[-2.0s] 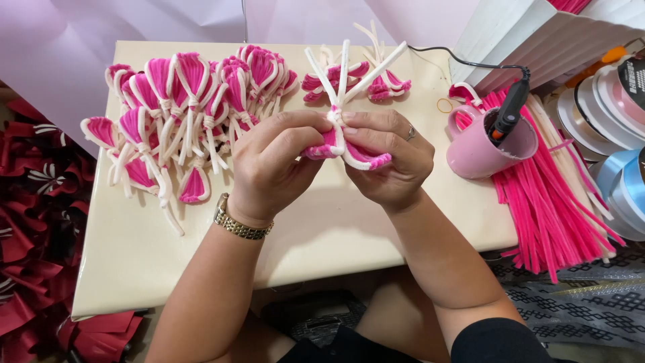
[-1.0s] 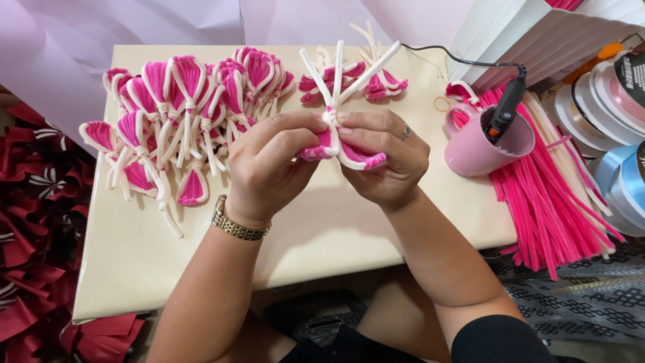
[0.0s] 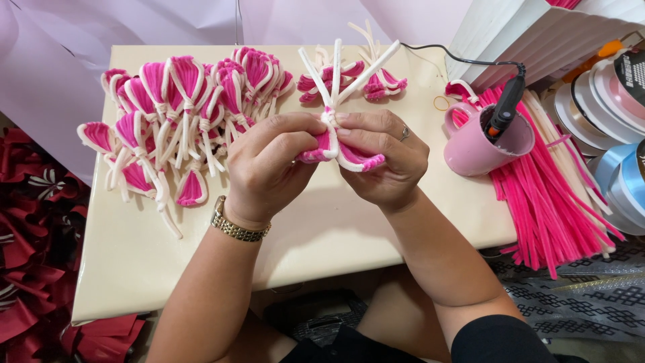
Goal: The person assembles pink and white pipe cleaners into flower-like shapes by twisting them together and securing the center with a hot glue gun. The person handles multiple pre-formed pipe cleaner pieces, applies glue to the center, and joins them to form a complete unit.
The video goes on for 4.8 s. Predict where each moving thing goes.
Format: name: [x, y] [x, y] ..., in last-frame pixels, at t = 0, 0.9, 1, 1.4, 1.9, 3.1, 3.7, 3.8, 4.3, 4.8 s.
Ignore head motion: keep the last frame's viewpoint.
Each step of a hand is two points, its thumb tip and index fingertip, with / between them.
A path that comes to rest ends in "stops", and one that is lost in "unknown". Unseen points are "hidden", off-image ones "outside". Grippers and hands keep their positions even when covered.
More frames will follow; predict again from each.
pink and white three-petal pipe cleaner flower: [333, 137] [337, 136] [337, 136] [337, 138] [338, 139] [338, 127] [335, 97] [330, 95] stops
left hand: [324, 130]/[320, 150] [328, 136]/[336, 146] [327, 135]/[336, 147] [326, 137]/[337, 152] [325, 140]/[332, 154] [336, 133]/[329, 133] [340, 132]/[317, 102] [334, 123]/[320, 111] [325, 118]/[316, 112] [323, 119]/[311, 117]
right hand: [328, 144]/[334, 134] [337, 139]/[340, 132] [337, 139]/[340, 132] [333, 144]/[336, 136] [337, 145]/[341, 138] [341, 132]/[353, 126] [355, 98]/[354, 102] [351, 102]/[350, 106] [340, 110]/[345, 116] [339, 112]/[341, 116]

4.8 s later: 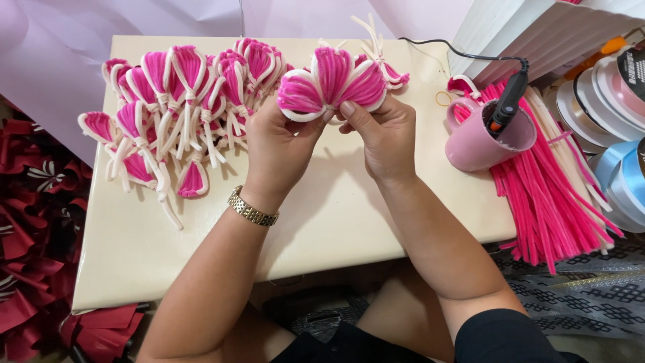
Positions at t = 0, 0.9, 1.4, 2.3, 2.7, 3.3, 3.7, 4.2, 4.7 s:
pink and white three-petal pipe cleaner flower: [332, 86] [323, 80] [314, 73] [333, 87] [322, 80] [324, 81] [334, 87] [336, 91] [320, 79]
left hand: [325, 109]/[313, 108] [329, 106]/[318, 103] [319, 99]/[304, 96] [336, 106]/[321, 111] [328, 103]/[315, 107] [336, 108]/[318, 108] [345, 114]/[327, 109] [339, 117]/[327, 113] [329, 108]/[312, 100]
right hand: [342, 103]/[343, 107] [345, 117]/[347, 89] [322, 141]/[319, 136] [328, 121]/[318, 141] [312, 143]/[313, 169] [344, 122]/[347, 95] [337, 111]/[338, 97] [342, 116]/[344, 102] [341, 106]/[340, 97]

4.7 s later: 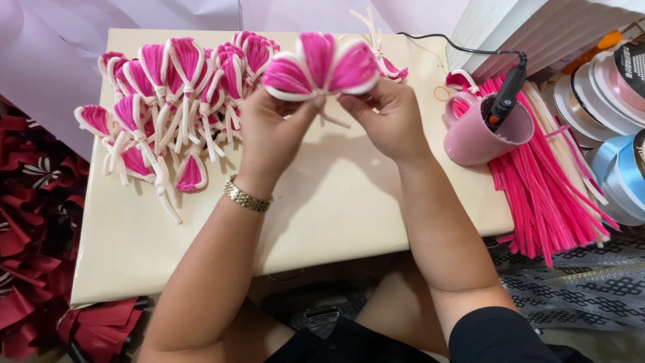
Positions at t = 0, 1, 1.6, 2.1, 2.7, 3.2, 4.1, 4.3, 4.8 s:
pink and white three-petal pipe cleaner flower: [319, 72] [322, 80] [323, 91] [328, 87] [332, 84] [332, 83] [318, 65] [317, 65] [338, 81]
left hand: [329, 101]/[312, 92] [340, 111]/[318, 89] [333, 123]/[323, 103] [345, 109]/[335, 94] [328, 99]/[322, 110] [325, 104]/[319, 111] [315, 92]/[292, 97] [313, 91]/[289, 100] [327, 102]/[310, 103]
right hand: [340, 99]/[339, 90] [332, 101]/[332, 93] [332, 107]/[331, 101] [341, 98]/[342, 90] [339, 100]/[343, 95] [336, 100]/[339, 98] [341, 94]/[344, 90] [377, 73]/[376, 94] [416, 55]/[402, 74]

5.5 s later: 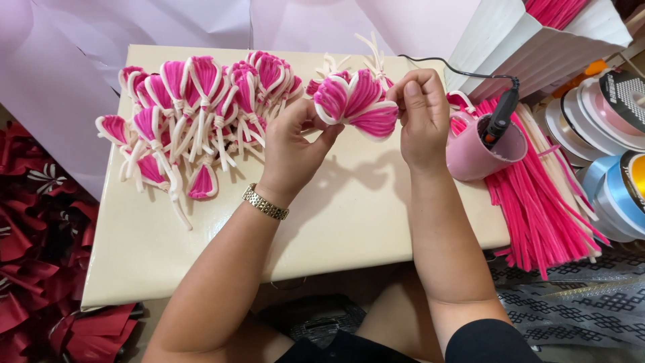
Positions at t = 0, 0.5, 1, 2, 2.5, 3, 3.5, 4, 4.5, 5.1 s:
pink and white three-petal pipe cleaner flower: [353, 105] [352, 103] [354, 108] [340, 96] [334, 90] [337, 90] [334, 88] [334, 87] [322, 85] [335, 92]
left hand: [340, 122]/[318, 131] [339, 120]/[320, 128] [340, 123]/[322, 129] [340, 118]/[328, 107] [332, 115]/[323, 99] [334, 116]/[327, 101] [332, 112]/[325, 100] [331, 112]/[323, 99] [326, 110]/[307, 97] [335, 118]/[317, 98]
right hand: [410, 82]/[400, 88] [412, 96]/[417, 91] [397, 99]/[403, 76] [373, 190]/[382, 171] [283, 341]/[284, 339] [299, 345]/[285, 342] [305, 347]/[299, 351] [302, 341]/[290, 327] [375, 214]/[360, 203] [361, 99]/[358, 98]

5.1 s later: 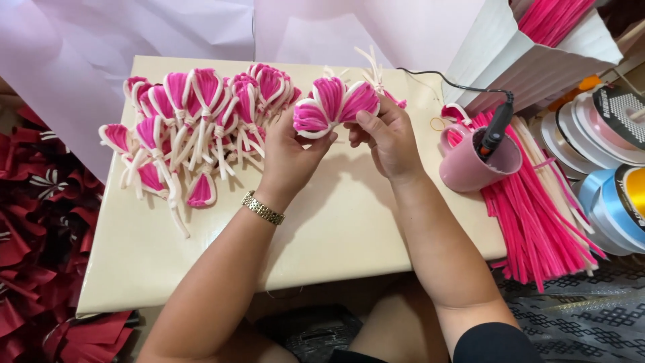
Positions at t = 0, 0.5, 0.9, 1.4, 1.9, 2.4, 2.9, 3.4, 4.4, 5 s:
right hand: [359, 113]/[357, 112] [365, 110]/[357, 109] [397, 92]/[402, 82] [394, 93]/[403, 82] [398, 95]/[414, 74] [397, 98]/[412, 74] [400, 97]/[413, 76] [401, 99]/[411, 78] [399, 100]/[414, 77] [404, 102]/[415, 76]

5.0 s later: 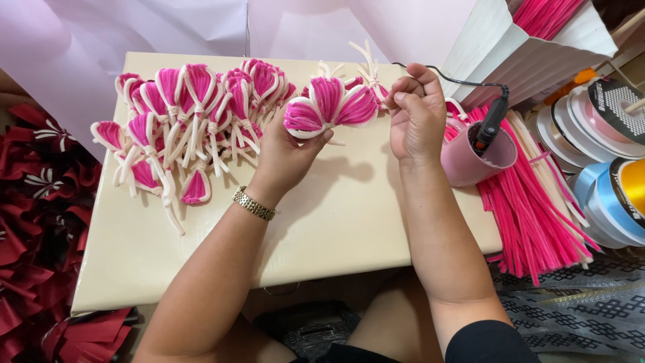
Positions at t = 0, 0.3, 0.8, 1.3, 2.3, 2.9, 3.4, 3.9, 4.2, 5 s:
left hand: [331, 130]/[317, 112] [330, 130]/[316, 112] [329, 131]/[315, 113] [329, 131]/[314, 114] [328, 131]/[313, 113] [329, 132]/[310, 106] [337, 127]/[325, 120] [325, 127]/[316, 124] stops
right hand: [399, 97]/[409, 70] [397, 95]/[412, 70] [397, 97]/[412, 69] [399, 94]/[413, 70] [398, 98]/[414, 65] [340, 132]/[346, 113] [337, 117]/[344, 115] [324, 121]/[334, 116] [326, 124]/[334, 120] [324, 124]/[331, 120]

